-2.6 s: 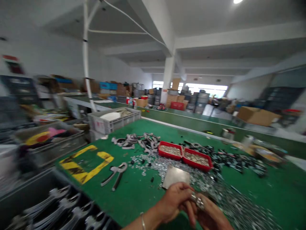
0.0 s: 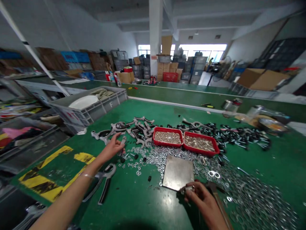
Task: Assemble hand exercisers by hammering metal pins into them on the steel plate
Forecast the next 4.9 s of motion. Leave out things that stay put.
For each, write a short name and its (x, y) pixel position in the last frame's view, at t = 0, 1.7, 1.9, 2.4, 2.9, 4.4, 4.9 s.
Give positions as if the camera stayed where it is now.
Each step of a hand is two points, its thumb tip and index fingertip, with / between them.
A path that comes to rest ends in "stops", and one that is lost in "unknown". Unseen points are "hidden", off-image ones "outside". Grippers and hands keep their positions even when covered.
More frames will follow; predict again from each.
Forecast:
grey and black exerciser handle: (123, 145) (197, 205) (198, 209) (171, 191) (182, 188) hidden (183, 194)
steel coil spring with adjuster: (189, 189) (189, 181) (191, 187) (169, 174) (181, 172) hidden (177, 172)
left hand: (126, 145)/(125, 137) (201, 193)/(196, 194) (200, 194)/(198, 197) (175, 178)/(176, 184) (187, 175)/(188, 181) unknown
right hand: (188, 189)/(187, 189) outside (261, 210)/(250, 203) (209, 167)/(207, 165) (207, 166)/(206, 168) (221, 161)/(223, 158) (240, 174)/(236, 171)

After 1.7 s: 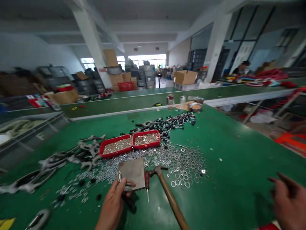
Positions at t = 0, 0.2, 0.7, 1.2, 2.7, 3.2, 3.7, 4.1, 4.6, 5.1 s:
grey and black exerciser handle: (127, 194) (129, 196) (108, 196) (118, 187) hidden (121, 192) (119, 194) (117, 194) (120, 191) (122, 188)
steel coil spring with adjuster: (120, 177) (123, 181) (106, 182) (118, 172) hidden (115, 175) (111, 178) (110, 178) (115, 176) (118, 180)
left hand: (128, 181)/(131, 184) (127, 182)/(133, 186) (107, 181)/(114, 187) (119, 172)/(125, 177) unknown
right hand: (247, 173)/(244, 167) (178, 167)/(176, 166) (154, 154)/(153, 154) (150, 155)/(150, 157) (162, 145)/(165, 142) (170, 149)/(169, 148) (158, 158)/(155, 157) (149, 163)/(147, 162) (129, 187)/(128, 181) (125, 182)/(124, 192)

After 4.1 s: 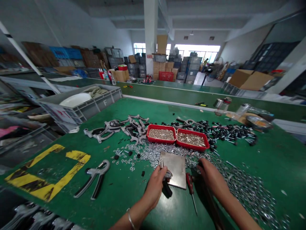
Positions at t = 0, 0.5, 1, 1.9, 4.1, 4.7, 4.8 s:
wooden-handled claw hammer: (209, 198) (209, 198) (209, 198) (209, 198) (205, 191) stops
grey and black exerciser handle: (166, 183) (172, 183) (175, 182) (172, 191) (169, 165) stops
steel coil spring with adjuster: (162, 165) (167, 165) (170, 170) (169, 177) (176, 163) stops
left hand: (166, 166)/(169, 170) (171, 168)/(174, 171) (174, 173)/(172, 177) (173, 180)/(172, 183) (186, 134)/(184, 133) (187, 133)/(189, 134) (184, 135)/(186, 135)
right hand: (196, 167)/(193, 165) (182, 185)/(181, 178) (180, 178)/(178, 187) (176, 191)/(170, 200) (209, 202)/(207, 199) (203, 192)/(202, 200) (203, 194)/(202, 201)

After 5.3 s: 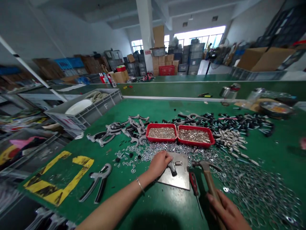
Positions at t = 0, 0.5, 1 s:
wooden-handled claw hammer: (211, 185) (198, 171) (184, 169)
left hand: (172, 158)/(169, 160) (179, 177)/(170, 150) (176, 178)/(169, 151)
right hand: (209, 195)/(203, 190) (202, 185)/(199, 185) (187, 174)/(191, 181)

